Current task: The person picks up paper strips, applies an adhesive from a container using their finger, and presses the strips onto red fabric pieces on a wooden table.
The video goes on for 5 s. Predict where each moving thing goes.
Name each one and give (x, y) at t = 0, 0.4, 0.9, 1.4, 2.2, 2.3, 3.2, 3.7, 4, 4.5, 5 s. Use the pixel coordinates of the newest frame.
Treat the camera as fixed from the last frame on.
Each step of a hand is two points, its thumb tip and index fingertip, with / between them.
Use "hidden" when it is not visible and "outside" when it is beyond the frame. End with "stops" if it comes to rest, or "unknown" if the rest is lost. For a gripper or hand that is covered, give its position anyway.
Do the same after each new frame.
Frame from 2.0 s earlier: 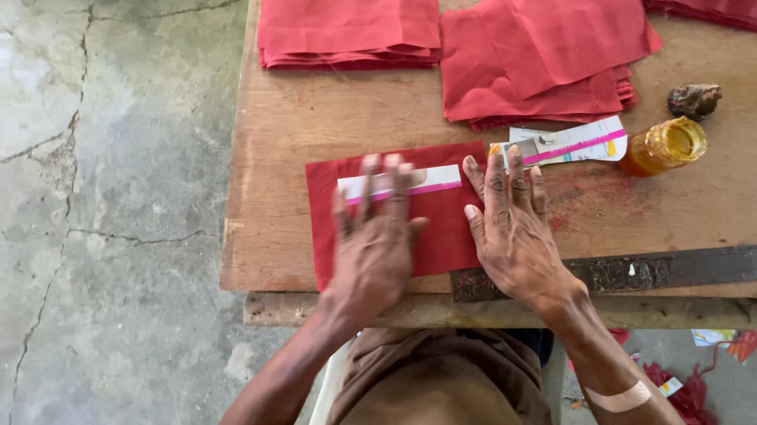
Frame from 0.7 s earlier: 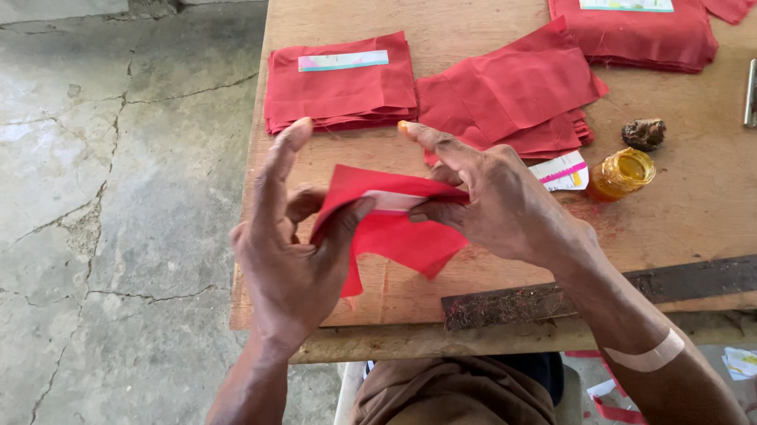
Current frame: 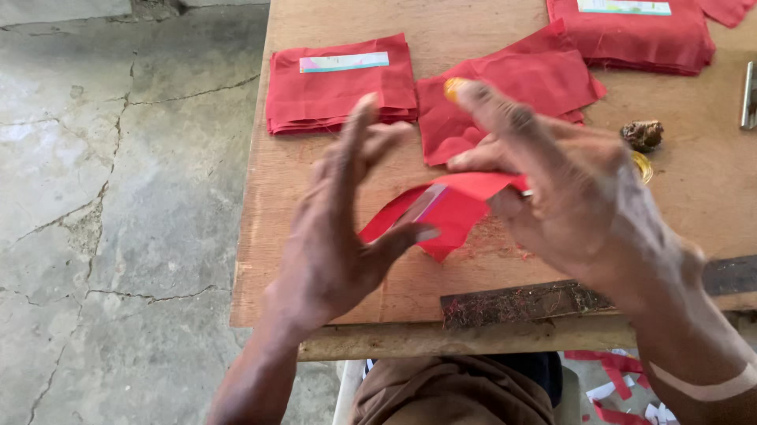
red fabric piece with white and pink strip: (444, 210) (507, 211) (435, 211) (334, 76) stops
paper strip with pink edge and brown patch: (544, 178) (544, 178) (544, 178) (544, 178) (544, 178) (544, 178) (551, 165) (566, 171) (554, 174) (546, 159) (536, 204)
paper strip with yellow and blue print: hidden hidden hidden hidden hidden hidden hidden (530, 183) (522, 187) (529, 176) (547, 170)
left hand: (431, 229)/(357, 100) (407, 202)/(370, 116) (355, 207)/(325, 145) (271, 70)/(227, 23) (440, 120)/(437, 118) (476, 150)/(468, 158) (501, 161)/(498, 158) (506, 170)/(513, 162) (497, 166)/(536, 124) (499, 159)/(527, 134) (510, 199)/(541, 156)
right hand: (483, 177)/(472, 85) (518, 158)/(556, 68) (516, 182)/(517, 94) (400, 47)/(413, 6) (528, 63)/(535, 18) (545, 77)/(555, 19) (615, 220)/(619, 175) (634, 207)/(645, 159) (632, 211)/(643, 167) (631, 208)/(643, 161) (630, 206)/(643, 160)

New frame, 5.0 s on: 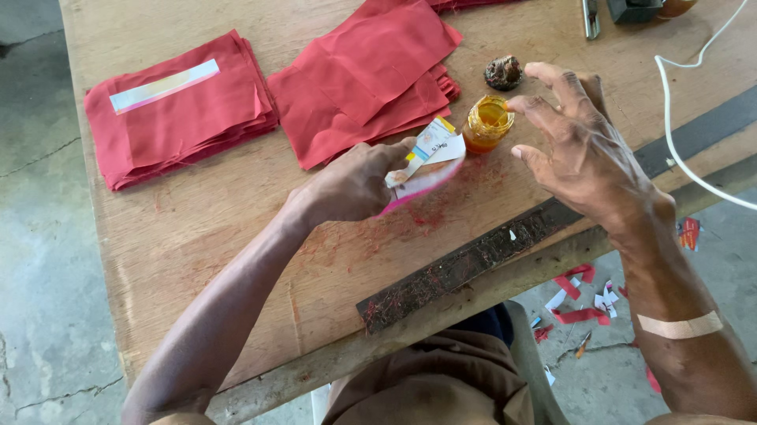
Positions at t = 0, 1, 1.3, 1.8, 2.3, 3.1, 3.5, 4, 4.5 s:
paper strip with pink edge and brown patch: (422, 187) (512, 246) (500, 257) (499, 262) (498, 255) (498, 255) (498, 255) (498, 255) (505, 254)
left hand: (400, 187)/(416, 132) (481, 251)/(497, 236) (469, 267)/(482, 252) (469, 272)/(482, 254) (429, 254)/(447, 238) (429, 264)/(447, 246) (418, 275)/(428, 250) (431, 310)/(427, 273) (454, 307)/(461, 284)
right hand: (512, 158)/(508, 110) (562, 253)/(584, 202) (538, 318)/(558, 231) (529, 309)/(550, 227) (487, 341)/(482, 260) (538, 296)/(551, 208) (497, 323)/(462, 262) (486, 324)/(450, 267) (564, 282)/(556, 218)

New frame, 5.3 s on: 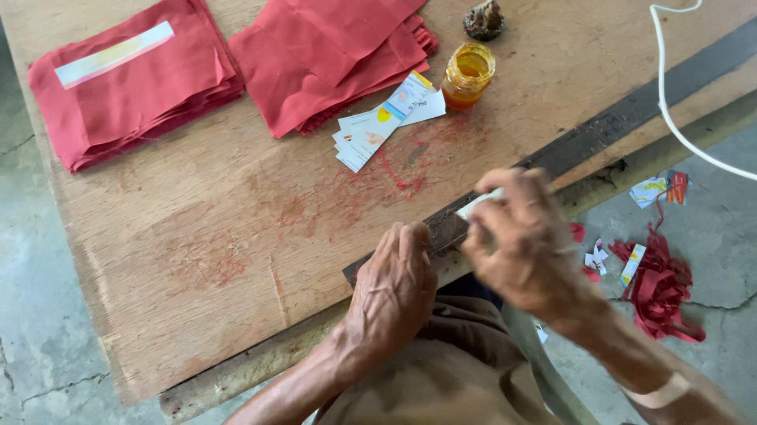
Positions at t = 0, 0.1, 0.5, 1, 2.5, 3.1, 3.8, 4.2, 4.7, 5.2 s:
red fabric piece: (345, 28) (345, 28) (345, 28) outside (262, 258) (264, 254) (202, 276) stops
paper strip with pink edge and brown patch: (479, 207) (506, 191) (573, 154) (462, 210) (410, 230) (415, 223) (325, 221) (285, 166) (263, 213) (226, 223)
left hand: (424, 253)/(423, 234) (420, 264)/(426, 240) (419, 234)/(411, 214) (365, 81)/(355, 44) (225, 288)/(195, 269) (198, 249)/(139, 205) (283, 282)/(285, 269) (200, 275)/(184, 240) (201, 270)/(246, 246) (173, 283)/(173, 286)
right hand: (474, 225)/(477, 218) (519, 190)/(526, 186) (606, 159)/(620, 151) (486, 222)/(492, 205) (450, 224)/(447, 207) (453, 213)/(453, 193) (394, 187)/(385, 169) (328, 157)/(327, 149) (341, 149)/(333, 145) (332, 170)/(328, 154)

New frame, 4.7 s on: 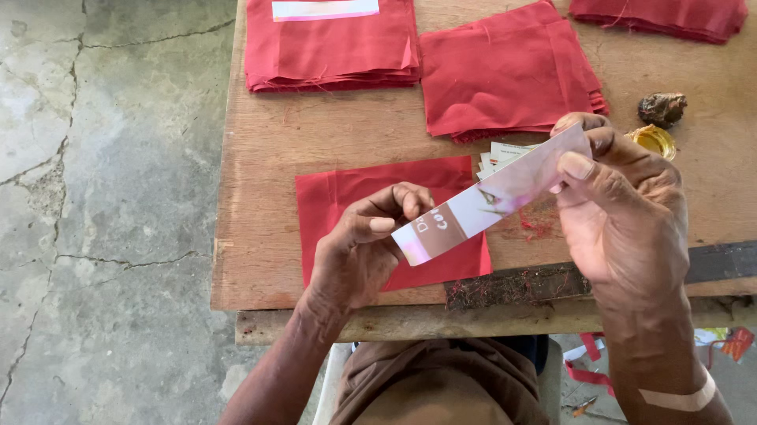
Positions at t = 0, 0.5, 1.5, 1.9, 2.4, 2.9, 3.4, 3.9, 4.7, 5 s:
paper strip with pink edge and brown patch: (492, 197) (452, 192) (393, 198) stops
left hand: (382, 219)/(413, 214) (356, 220)/(349, 222) (341, 201)/(330, 205) (316, 196)/(293, 167) (289, 189)/(254, 151) (337, 208)/(284, 157) (338, 204)/(285, 153) (376, 237)/(340, 187) (358, 240)/(317, 189) (416, 244)/(391, 186)
right hand: (578, 171)/(565, 164) (535, 183)/(537, 168) (441, 198)/(448, 192) (564, 159)/(577, 120) (506, 200)/(519, 161) (471, 201)/(494, 153) (436, 226)/(453, 167) (451, 222)/(456, 170) (418, 233)/(425, 176) (451, 229)/(459, 178)

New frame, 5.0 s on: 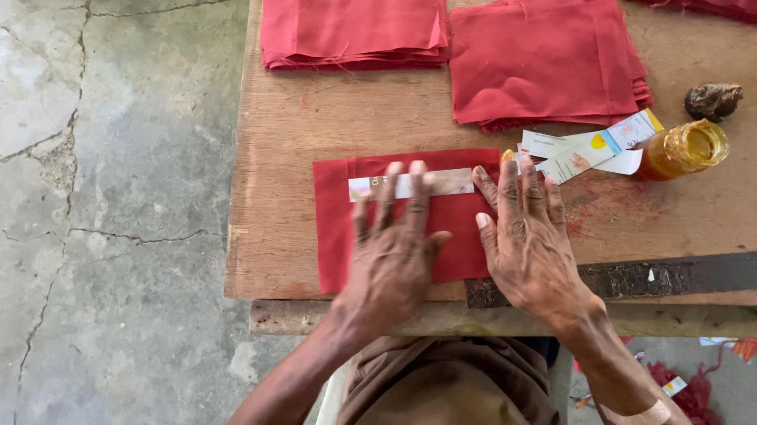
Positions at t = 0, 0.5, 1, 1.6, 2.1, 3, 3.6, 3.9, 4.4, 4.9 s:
red fabric piece: (426, 220) (404, 222) (454, 273) (430, 214) (525, 197) (476, 152) (353, 12) (356, 5) stops
paper strip with pink edge and brown patch: (410, 184) (405, 186) (413, 182) (430, 174) (449, 170) (473, 115) outside outside stops
paper strip with yellow and blue print: (598, 146) (598, 146) (598, 146) (598, 146) (598, 146) (598, 146) (598, 146) (598, 146) (632, 123) (627, 127)
left hand: (439, 234)/(417, 171) (341, 196)/(305, 137) (412, 227)/(356, 115) (368, 163)/(267, 69) (460, 248)/(368, 31) (371, 147)/(344, 74) outside outside (574, 146)/(558, 127) (582, 135)/(567, 121)
right hand: (478, 219)/(489, 164) (423, 225)/(441, 163) (432, 234)/(407, 108) (480, 189)/(522, 51) (565, 164)/(630, 37) (587, 105)/(637, 5) outside outside (719, 172)/outside (667, 193)/(690, 165)

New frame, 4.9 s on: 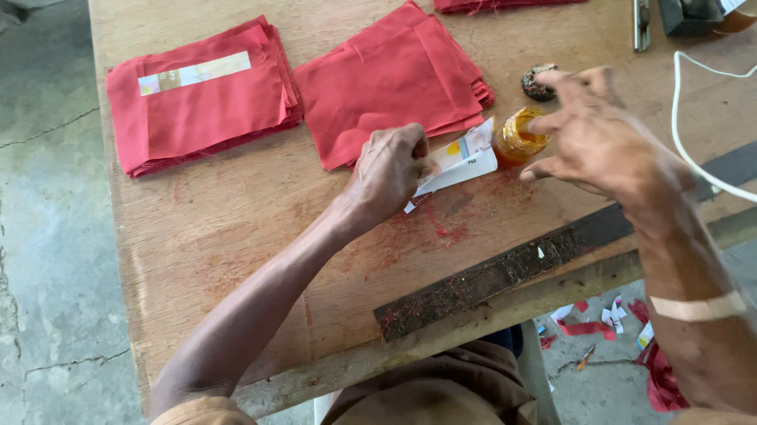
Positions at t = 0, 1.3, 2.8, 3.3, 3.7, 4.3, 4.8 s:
paper strip with yellow and blue print: (455, 153) (520, 306) (475, 300) stops
left hand: (437, 161)/(420, 153) (489, 291)/(495, 284) (417, 296)/(429, 278) (418, 307)/(415, 289) (411, 309)/(411, 288) (392, 309)/(391, 289) (428, 345)/(434, 322)
right hand: (532, 187)/(545, 155) (534, 328)/(559, 257) (453, 391)/(455, 309) (512, 359)/(541, 275) (501, 356)/(510, 265) (464, 362)/(436, 289) (546, 331)/(526, 265)

